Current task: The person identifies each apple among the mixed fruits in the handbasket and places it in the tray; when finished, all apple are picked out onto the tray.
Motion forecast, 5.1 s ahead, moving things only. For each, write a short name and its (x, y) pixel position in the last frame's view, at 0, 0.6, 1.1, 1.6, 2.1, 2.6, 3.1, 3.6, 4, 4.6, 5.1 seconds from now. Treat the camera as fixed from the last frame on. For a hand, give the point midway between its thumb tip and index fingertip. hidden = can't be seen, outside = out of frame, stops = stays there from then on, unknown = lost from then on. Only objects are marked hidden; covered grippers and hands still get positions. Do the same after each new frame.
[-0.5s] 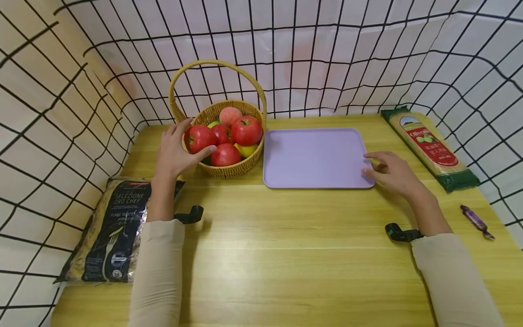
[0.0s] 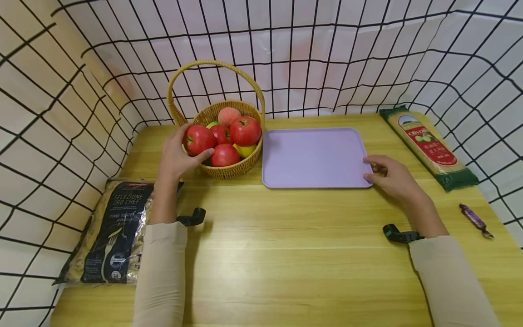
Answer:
red apple: (199, 140) (199, 140) (217, 136) (244, 134) (281, 142) (290, 137) (293, 135) stops
left hand: (206, 136) (208, 134) (227, 133) (253, 132) (287, 141) (297, 134) (298, 133) (296, 135) (296, 136) (267, 125) (255, 127)

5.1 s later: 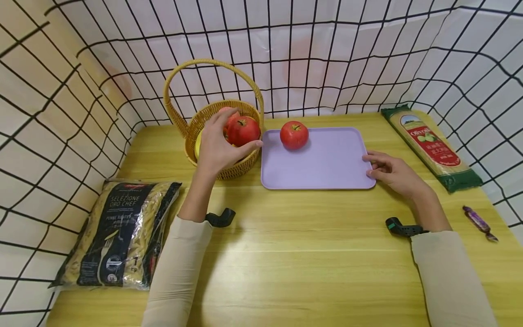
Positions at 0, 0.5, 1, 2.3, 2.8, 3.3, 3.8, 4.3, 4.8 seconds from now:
red apple: (244, 132) (244, 131) (243, 132) (243, 130) (257, 133) (287, 139) (318, 140) (332, 137) (331, 133)
left hand: (254, 127) (251, 130) (249, 130) (253, 128) (266, 130) (296, 138) (325, 138) (336, 134) (335, 129)

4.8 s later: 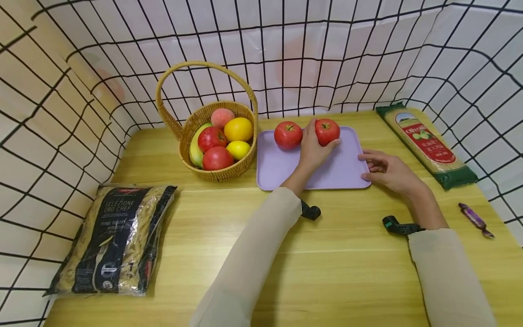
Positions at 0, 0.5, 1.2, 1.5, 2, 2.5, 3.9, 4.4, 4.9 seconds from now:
left hand: (330, 128) (328, 133) (290, 141) (253, 131) (229, 125) (225, 128) (225, 133) (225, 134) (220, 130)

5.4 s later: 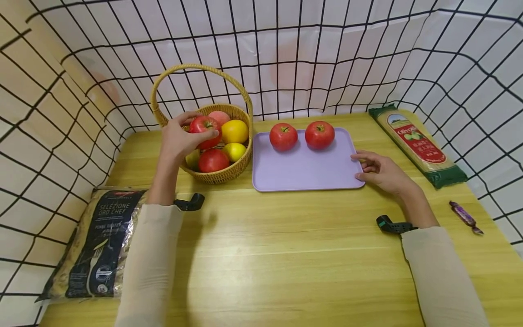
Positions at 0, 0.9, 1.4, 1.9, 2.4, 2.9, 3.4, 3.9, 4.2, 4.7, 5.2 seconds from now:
red apple: (205, 132) (263, 147) (282, 162) stops
left hand: (213, 123) (271, 136) (290, 153) (289, 155) (271, 147) (238, 143) (230, 144) (227, 145) (228, 148) (230, 153) (229, 154)

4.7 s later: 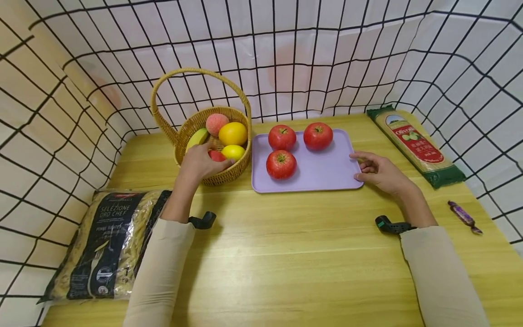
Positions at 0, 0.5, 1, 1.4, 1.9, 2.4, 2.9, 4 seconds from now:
red apple: (215, 159) (215, 159) (213, 158) (213, 152) (216, 148) (230, 145) (251, 142) (323, 161)
left hand: (229, 155) (228, 156) (223, 155) (225, 150) (227, 145) (240, 141) (262, 138) (331, 157)

